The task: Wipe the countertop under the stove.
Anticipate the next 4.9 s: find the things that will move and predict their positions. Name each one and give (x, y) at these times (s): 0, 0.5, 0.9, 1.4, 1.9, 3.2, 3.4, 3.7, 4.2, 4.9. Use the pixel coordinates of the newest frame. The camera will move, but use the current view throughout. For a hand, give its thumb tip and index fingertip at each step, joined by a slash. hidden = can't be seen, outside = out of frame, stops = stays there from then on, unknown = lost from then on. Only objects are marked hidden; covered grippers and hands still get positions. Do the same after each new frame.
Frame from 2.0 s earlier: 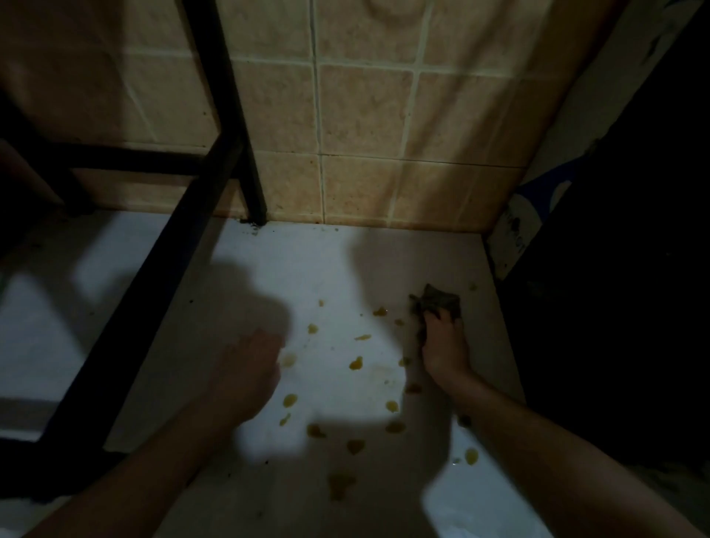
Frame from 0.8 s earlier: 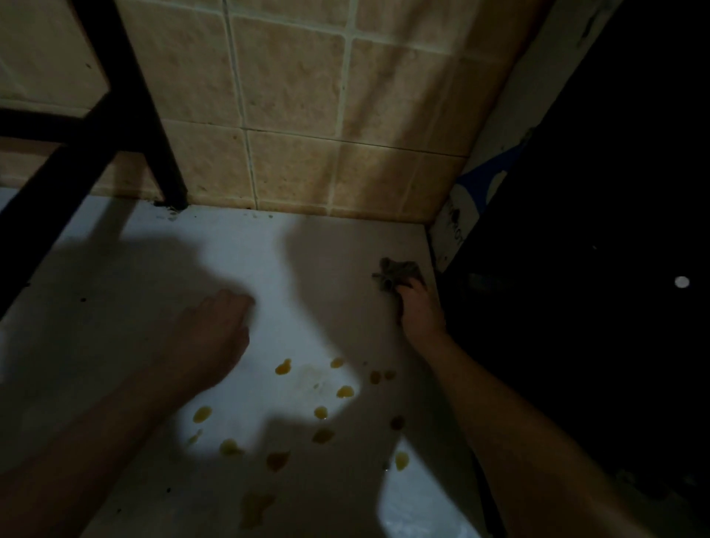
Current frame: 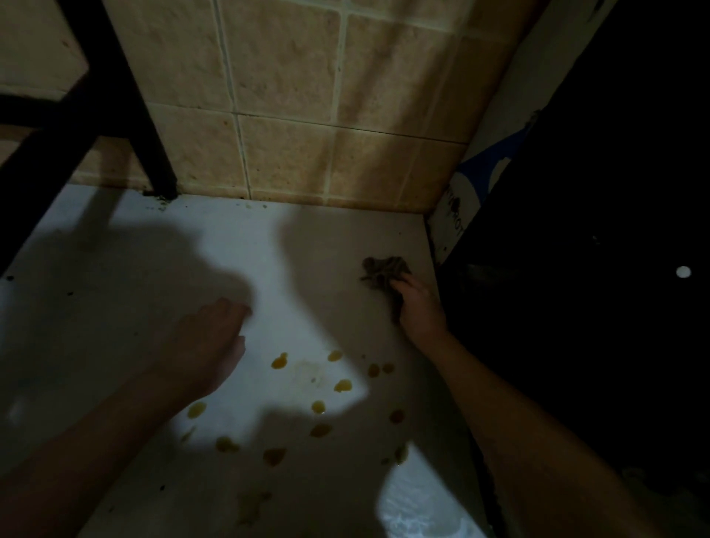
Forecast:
gray cleaning cloth: (385, 274) (370, 291) (380, 294) (266, 323) (203, 345) (405, 380) (382, 407) (337, 415) (246, 395) (183, 451)
left hand: (239, 345)/(232, 333) (269, 334)/(275, 311) (256, 339)/(265, 316) (168, 415)/(183, 387) (117, 467)/(140, 422) (228, 414)/(246, 400) (222, 414)/(240, 399) (209, 418)/(226, 398) (133, 487)/(151, 451) (101, 464)/(122, 439)
right hand: (404, 298)/(390, 277) (384, 324)/(370, 295) (397, 318)/(385, 302) (285, 346)/(266, 341) (218, 380)/(200, 371) (420, 428)/(406, 396) (407, 460)/(385, 419) (353, 462)/(335, 424) (262, 437)/(240, 405) (232, 464)/(198, 474)

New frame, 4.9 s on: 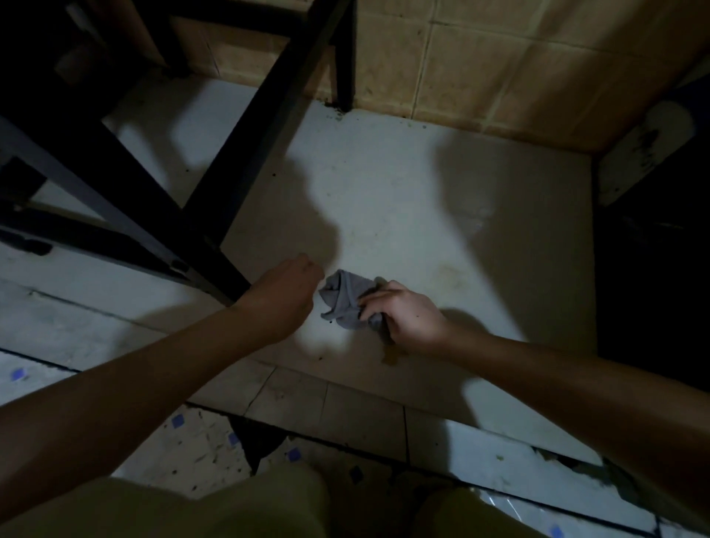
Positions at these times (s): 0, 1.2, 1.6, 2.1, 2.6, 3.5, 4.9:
gray cleaning cloth: (351, 298) (378, 314) (363, 300) (444, 276) (512, 285) (411, 259) (464, 185)
left hand: (305, 285)/(314, 275) (325, 287)/(337, 271) (321, 286)/(331, 270) (344, 283)/(355, 269) (368, 290)/(373, 280) (341, 272)/(348, 256) (375, 224)/(381, 211)
right hand: (383, 318)/(358, 317) (384, 375)/(382, 329) (374, 335)/(366, 305) (467, 303)/(455, 280) (523, 312)/(516, 290) (428, 289)/(418, 271) (475, 201)/(464, 192)

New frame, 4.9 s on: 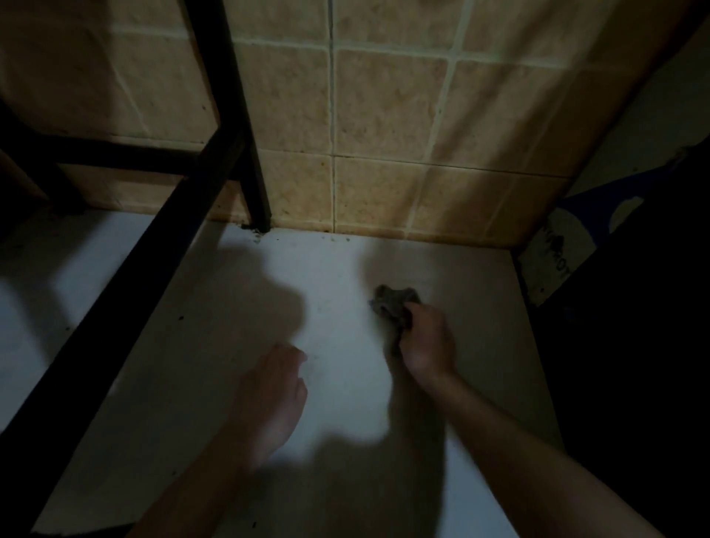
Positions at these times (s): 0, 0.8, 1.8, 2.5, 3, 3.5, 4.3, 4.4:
gray cleaning cloth: (395, 305) (422, 296) (405, 425) (351, 517) outside outside hidden hidden
left hand: (300, 375)/(307, 355) (315, 351)/(319, 333) (316, 414)/(327, 391) (264, 497)/(278, 455) outside outside unknown
right hand: (410, 322)/(397, 312) (428, 319)/(423, 297) (427, 467)/(407, 426) outside/(348, 509) outside outside unknown

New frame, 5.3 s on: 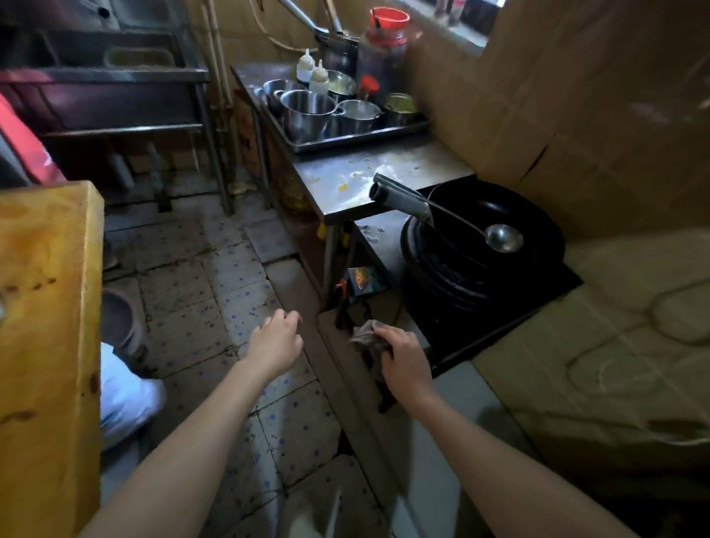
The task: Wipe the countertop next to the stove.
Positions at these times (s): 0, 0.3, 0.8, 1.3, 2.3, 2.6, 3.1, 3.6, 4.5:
gray cleaning cloth: (371, 336) (422, 331) (471, 343) (463, 316) (459, 314) (437, 298) (390, 246) (370, 222) (384, 231)
left hand: (297, 328)/(298, 318) (342, 318)/(342, 309) (375, 307)/(381, 297) (376, 292)/(378, 284) (371, 275)/(372, 268) (346, 252)/(350, 250) (322, 212)/(331, 211) (318, 197)/(324, 196) (328, 174)/(336, 175)
right hand: (391, 347)/(376, 322) (438, 342)/(433, 320) (483, 353)/(489, 337) (473, 325)/(471, 312) (462, 328)/(459, 315) (434, 308)/(433, 299) (386, 253)/(386, 247) (365, 223)/(376, 221) (379, 237)/(390, 237)

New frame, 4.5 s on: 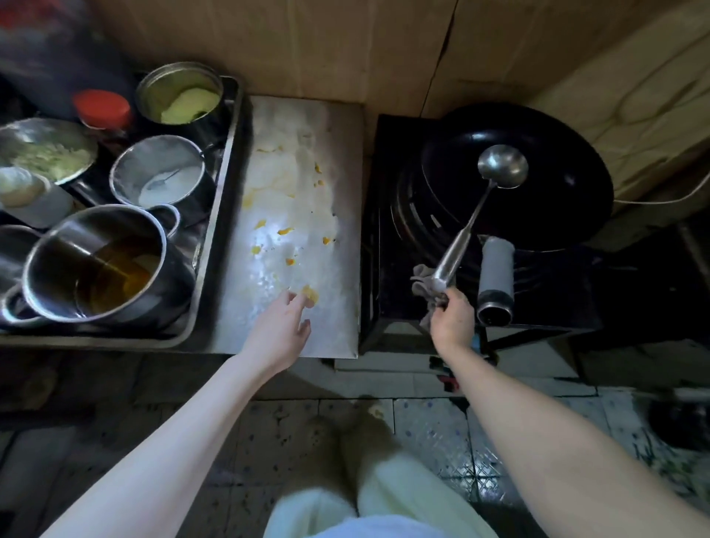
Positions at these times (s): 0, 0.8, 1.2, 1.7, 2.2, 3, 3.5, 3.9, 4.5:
gray cleaning cloth: (428, 289) (381, 291) (328, 309) (275, 313) (313, 280) (280, 301) (270, 290) (335, 238) (268, 234)
left hand: (307, 316)/(309, 301) (274, 325)/(275, 310) (237, 348)/(241, 333) (206, 374)/(206, 356) (209, 359)/(211, 344) (210, 350)/(213, 336) (222, 339)/(224, 325) (235, 317)/(237, 304) (235, 270)/(237, 260)
right hand: (441, 305)/(441, 288) (397, 303)/(386, 285) (338, 311)/(324, 298) (274, 324)/(261, 319) (328, 283)/(311, 276) (296, 311)/(282, 301) (277, 297)/(264, 290) (344, 249)/(333, 237) (279, 240)/(264, 237)

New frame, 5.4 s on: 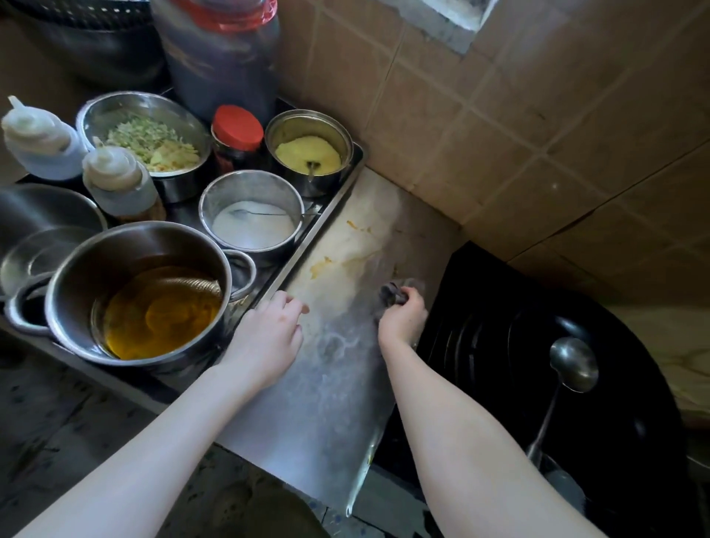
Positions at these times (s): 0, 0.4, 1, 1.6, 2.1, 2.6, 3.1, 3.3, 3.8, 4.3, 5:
gray cleaning cloth: (398, 294) (305, 276) (382, 277) (399, 237) (362, 215) (407, 213) (375, 231) (342, 242) (296, 321) (389, 307) (375, 301)
left hand: (299, 320)/(306, 305) (299, 312)/(303, 297) (319, 304)/(325, 291) (327, 281)/(332, 268) (331, 279)/(333, 269) (330, 276)/(333, 262) (312, 302)/(316, 290) (303, 316)/(307, 301) (277, 366)/(283, 346) (257, 364)/(267, 346) (254, 364)/(263, 345)
right hand: (406, 309)/(401, 289) (311, 289)/(302, 278) (390, 288)/(378, 275) (408, 242)/(405, 229) (373, 221)/(359, 210) (417, 216)/(414, 207) (388, 233)/(376, 221) (356, 252)/(342, 244) (309, 343)/(293, 332) (396, 323)/(390, 303) (383, 313)/(374, 300)

